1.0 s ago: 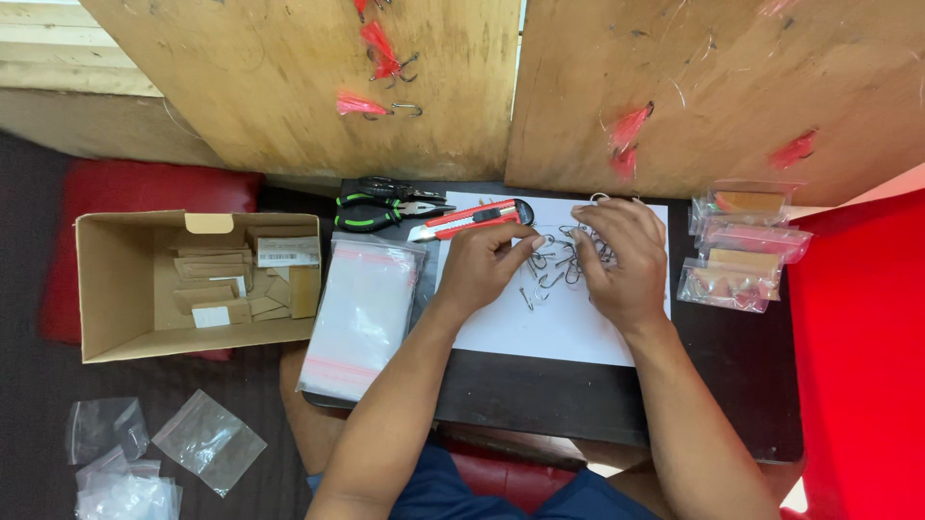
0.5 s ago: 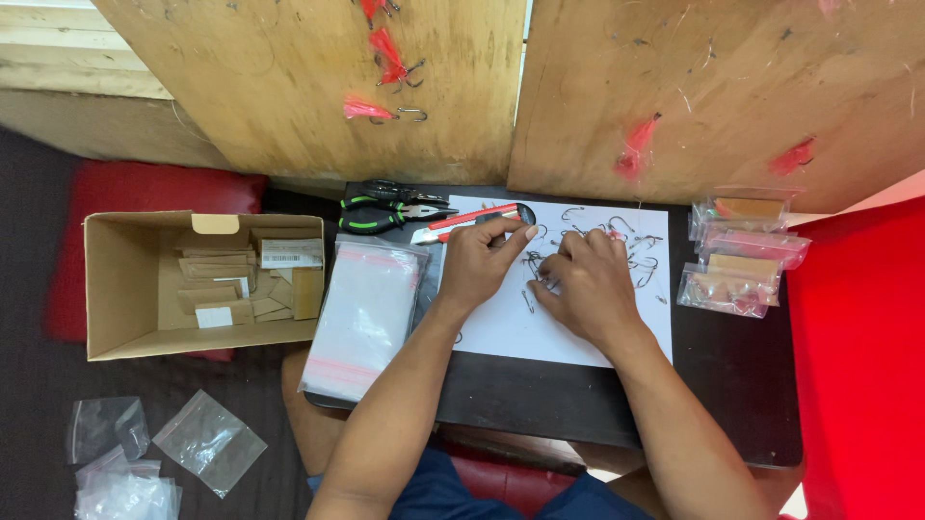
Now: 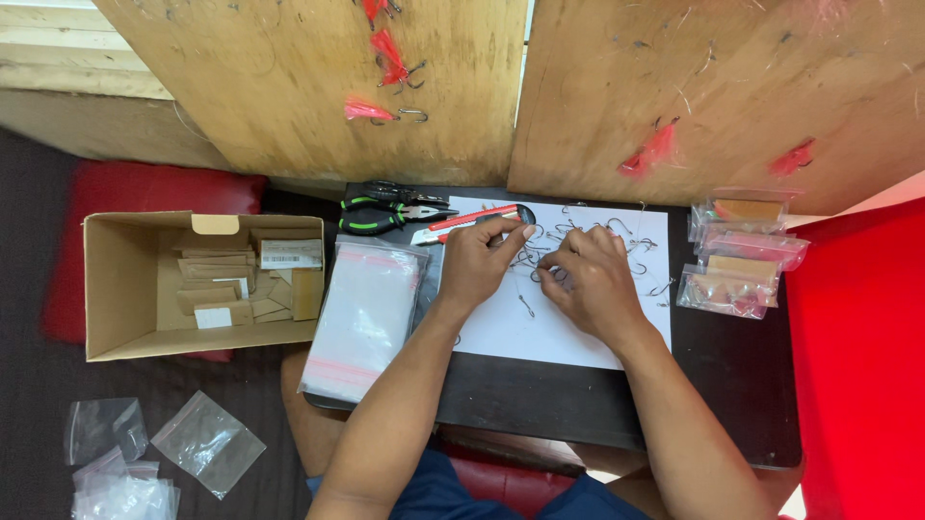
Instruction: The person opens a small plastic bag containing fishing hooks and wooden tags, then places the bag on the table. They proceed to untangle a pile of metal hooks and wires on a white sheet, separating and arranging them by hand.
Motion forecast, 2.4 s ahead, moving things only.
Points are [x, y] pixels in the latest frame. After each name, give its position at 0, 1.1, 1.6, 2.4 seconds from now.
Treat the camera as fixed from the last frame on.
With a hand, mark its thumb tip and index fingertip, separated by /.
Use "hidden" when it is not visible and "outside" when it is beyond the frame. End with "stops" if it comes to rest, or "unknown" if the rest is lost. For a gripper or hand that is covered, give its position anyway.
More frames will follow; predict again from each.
fishing hook with swivel and line: [457, 339] [455, 335] [469, 333] [505, 320]
left hand: [526, 229]/[529, 234] [509, 215]/[512, 221] [508, 217]/[516, 226] [483, 213]/[490, 229]
right hand: [543, 270]/[547, 268] [566, 270]/[568, 264] [557, 251]/[555, 246] [558, 252]/[548, 241]

